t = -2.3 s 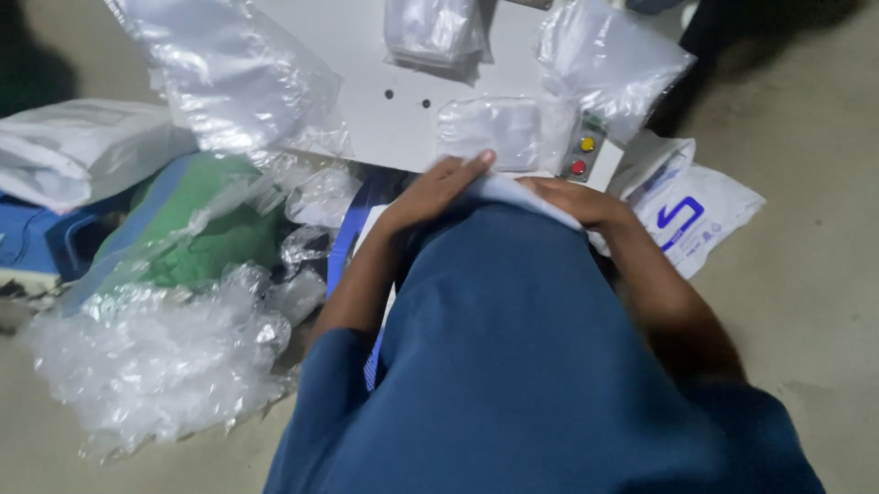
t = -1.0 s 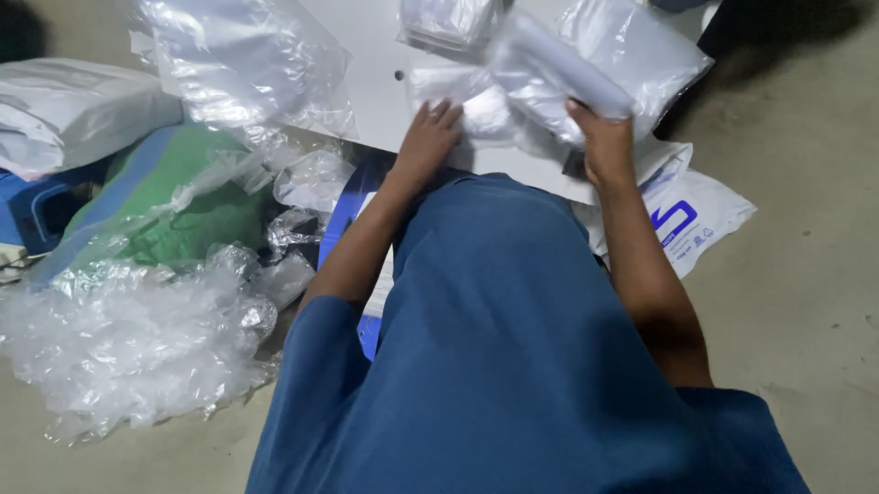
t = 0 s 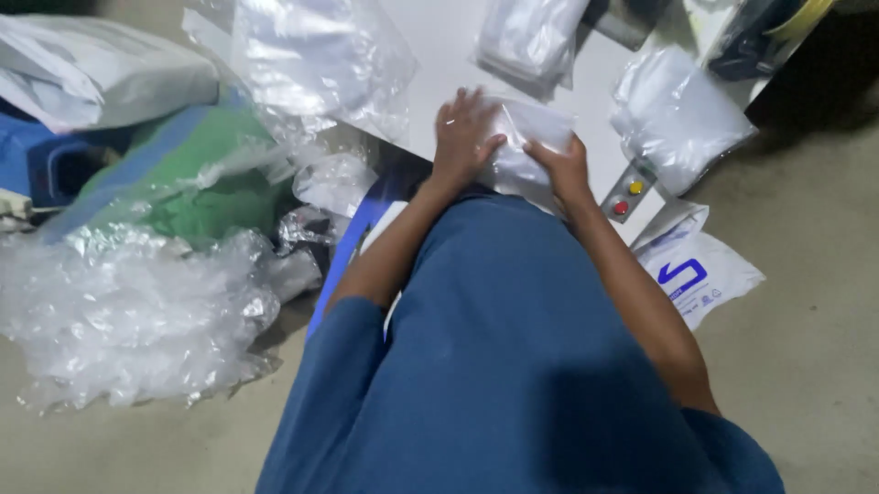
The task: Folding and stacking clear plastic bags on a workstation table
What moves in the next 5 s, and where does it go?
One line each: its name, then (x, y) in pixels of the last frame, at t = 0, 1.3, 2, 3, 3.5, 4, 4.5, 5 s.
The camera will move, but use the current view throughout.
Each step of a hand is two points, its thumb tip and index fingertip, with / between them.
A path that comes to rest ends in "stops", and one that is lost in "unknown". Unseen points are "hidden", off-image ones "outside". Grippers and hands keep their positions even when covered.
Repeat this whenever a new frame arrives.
folded bundle of clear plastic bags: (527, 140) (512, 143) (572, 145) (542, 140) (531, 158) (521, 159) (523, 170) (543, 138)
folded bundle of clear plastic bags: hidden (499, 171) (564, 153) (543, 146) (533, 164) (523, 164) (524, 175) (550, 139)
single clear wrapper bag: hidden (482, 95) (532, 125) (532, 136) (537, 139) (524, 148) (524, 164) (544, 137)
left hand: (505, 141)/(482, 98) (480, 102)/(496, 111) (576, 148)/(580, 142) (545, 177)/(548, 139) (531, 135)/(536, 123) (515, 123)/(517, 123) (523, 144)/(520, 129) (550, 139)/(538, 138)
right hand: (526, 144)/(537, 128) (542, 152)/(550, 134) (556, 163)/(585, 152) (558, 150)/(577, 136) (536, 180)/(550, 145) (510, 182)/(514, 162) (537, 151)/(544, 141) (715, 86)/(717, 88)

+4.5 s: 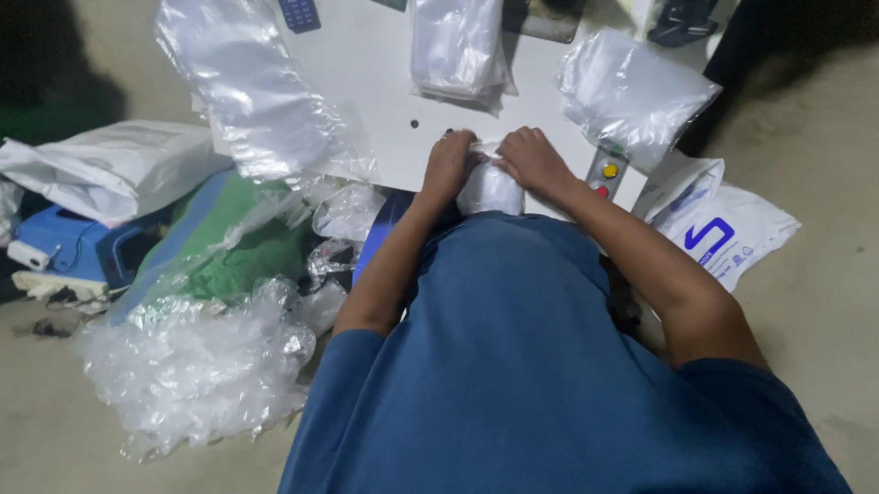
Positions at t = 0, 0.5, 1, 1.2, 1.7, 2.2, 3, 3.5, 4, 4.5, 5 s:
folded bundle of clear plastic bags: (490, 181) (482, 158) (481, 139) (490, 142) (488, 86) (450, 36) stops
folded bundle of clear plastic bags: (490, 187) (484, 161) (483, 142) (492, 144) (488, 89) hidden hidden hidden hidden hidden hidden
single clear wrapper bag: (490, 176) (482, 157) (481, 136) (490, 140) (488, 83) (450, 36) stops
stack of clear plastic bags: (636, 93) (636, 93) (636, 93) (636, 93) (636, 93) (632, 100) (634, 100) (647, 118) (554, 209) (541, 213) (549, 111)
left hand: (483, 158)/(476, 145) (485, 160)/(472, 163) (492, 165)/(487, 158) (507, 173)/(504, 163) (436, 28)/(427, 22) (544, 61)/(540, 28) (625, 74)/(586, 75) (589, 150)/(572, 148) (547, 234)/(526, 250) (531, 222)/(512, 202) (562, 129)/(557, 119)
right hand: (496, 162)/(502, 150) (650, 63)/(651, 65) (675, 49)/(670, 75) (601, 102)/(600, 103) (509, 72)/(507, 70) (674, 102)/(694, 113) (661, 99)/(681, 94) (764, 137)/(688, 107) (581, 212)/(586, 189) (615, 194)/(554, 187) (577, 158)/(586, 131)

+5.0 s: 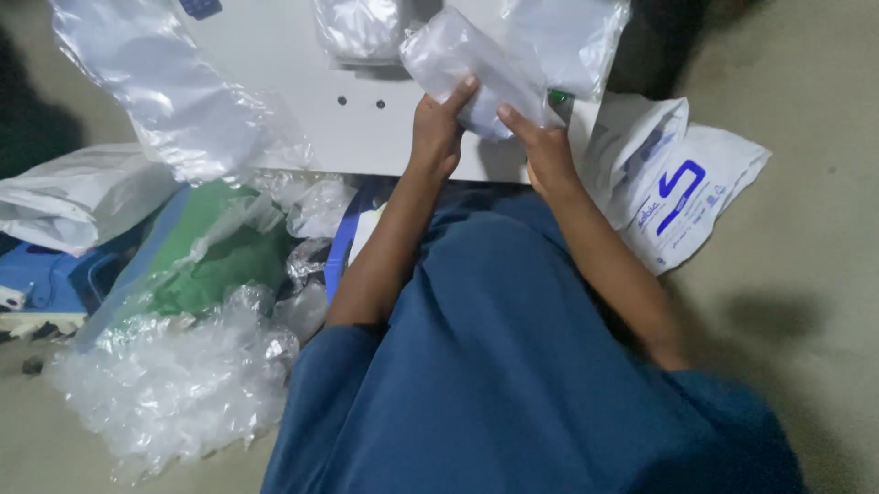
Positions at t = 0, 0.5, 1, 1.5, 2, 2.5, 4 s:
stack of clear plastic bags: (474, 71) (566, 99) (574, 42) (560, 39) stops
bundle of clear plastic bags: hidden hidden hidden outside outside (467, 90) (389, 111)
bundle of clear plastic bags: hidden hidden hidden outside outside outside (423, 109)
left hand: (478, 85)/(478, 77) (544, 103)/(535, 63) (483, 15)/(480, 1) outside outside (442, 73)/(444, 52) (361, 113)/(387, 114)
right hand: (501, 114)/(511, 86) (557, 117)/(564, 97) (586, 60)/(615, 35) outside outside outside (406, 137)/(416, 108)

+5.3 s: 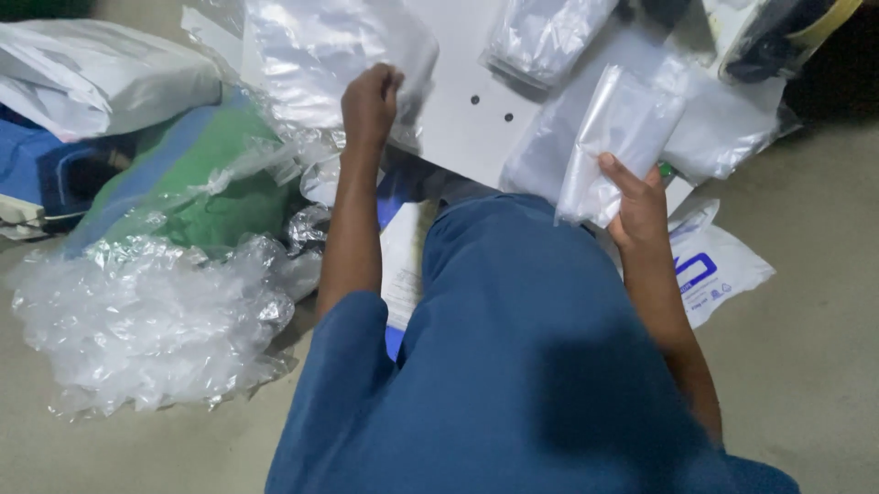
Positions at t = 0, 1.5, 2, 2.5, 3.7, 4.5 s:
bundle of clear plastic bags: (618, 144) (642, 148) (582, 130) (588, 206) (601, 200) hidden
bundle of clear plastic bags: (563, 130) (563, 130) (563, 130) (563, 130) (631, 147) (595, 137)
single clear wrapper bag: (391, 69) (417, 73) (424, 92) stops
left hand: (405, 77)/(397, 77) (437, 70)/(440, 67) (533, 110)/(535, 125) (603, 158)/(602, 156) (628, 170)/(612, 169) (590, 140)/(558, 121)
right hand: (604, 156)/(619, 131) (626, 157)/(640, 133) (587, 143)/(591, 119) (582, 187)/(572, 167) (685, 193)/(709, 172) (608, 159)/(617, 140)

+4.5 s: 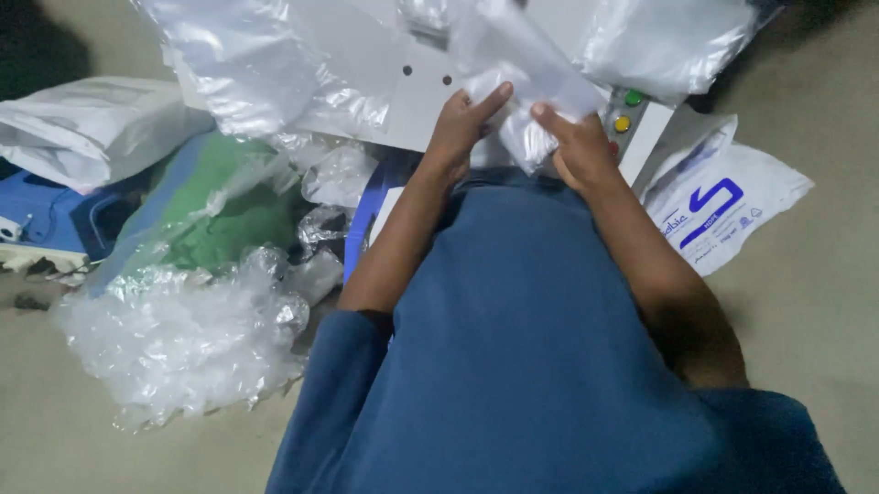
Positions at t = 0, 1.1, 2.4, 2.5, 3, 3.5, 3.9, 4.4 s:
bundle of clear plastic bags: hidden hidden (506, 125) (501, 120) (510, 129) (483, 147) (561, 113) (562, 140)
bundle of clear plastic bags: (522, 80) (495, 91) (527, 93) (524, 97) (530, 103) (494, 118) (568, 108) (574, 134)
single clear wrapper bag: (350, 75) (350, 75) (350, 75) (350, 75) (356, 52) (442, 73) (483, 104) (505, 99)
left hand: (504, 86)/(481, 71) (476, 120)/(482, 78) (411, 83)/(412, 95) (389, 63)/(377, 60) (386, 68)/(389, 71) (478, 106)/(476, 97) (501, 73)/(504, 77) (580, 107)/(574, 99)
right hand: (537, 102)/(548, 77) (531, 98)/(552, 66) (509, 136)/(515, 106) (507, 135)/(513, 107) (531, 137)/(528, 123) (538, 110)/(524, 111) (601, 107)/(577, 120) (561, 122)/(563, 108)

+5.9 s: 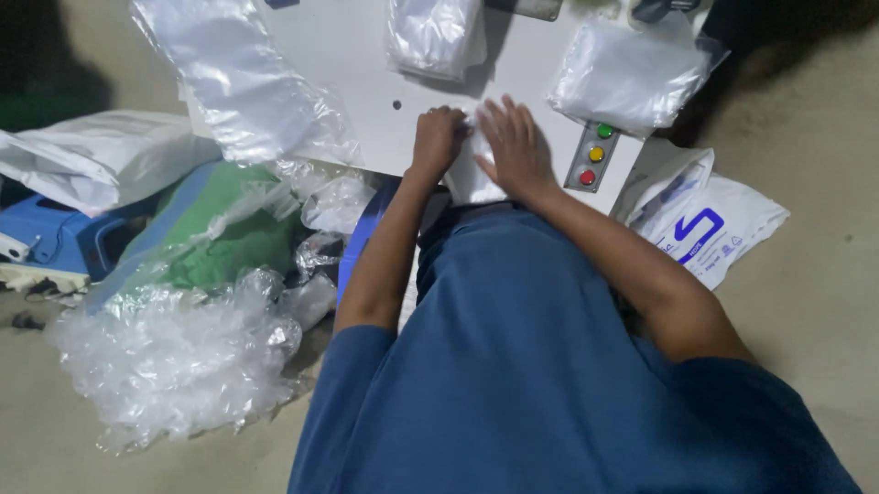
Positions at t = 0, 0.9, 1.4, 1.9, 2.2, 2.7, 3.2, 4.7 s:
stack of clear plastic bags: (629, 77) (629, 77) (629, 77) (629, 77) (629, 77) (629, 77) (629, 77) (607, 70)
bundle of clear plastic bags: (475, 165) (486, 166) (475, 108) (484, 114) (483, 119) (505, 124) outside outside
bundle of clear plastic bags: (475, 161) (486, 163) (475, 105) (484, 111) (483, 116) (505, 121) outside outside
single clear wrapper bag: (472, 151) (487, 156) (478, 103) (486, 110) (485, 114) (506, 118) outside outside
left hand: (469, 132)/(466, 123) (482, 139)/(471, 134) (470, 130)/(463, 124) (488, 139)/(487, 129) (492, 142)/(493, 133) (485, 89)/(475, 75) outside (509, 127)/(501, 86)
right hand: (477, 158)/(477, 115) (497, 139)/(499, 114) (653, 49)/(647, 60) (673, 13)/(672, 31) (669, 28)/(666, 45) (499, 90)/(512, 91) outside/(448, 3) (624, 71)/(670, 73)

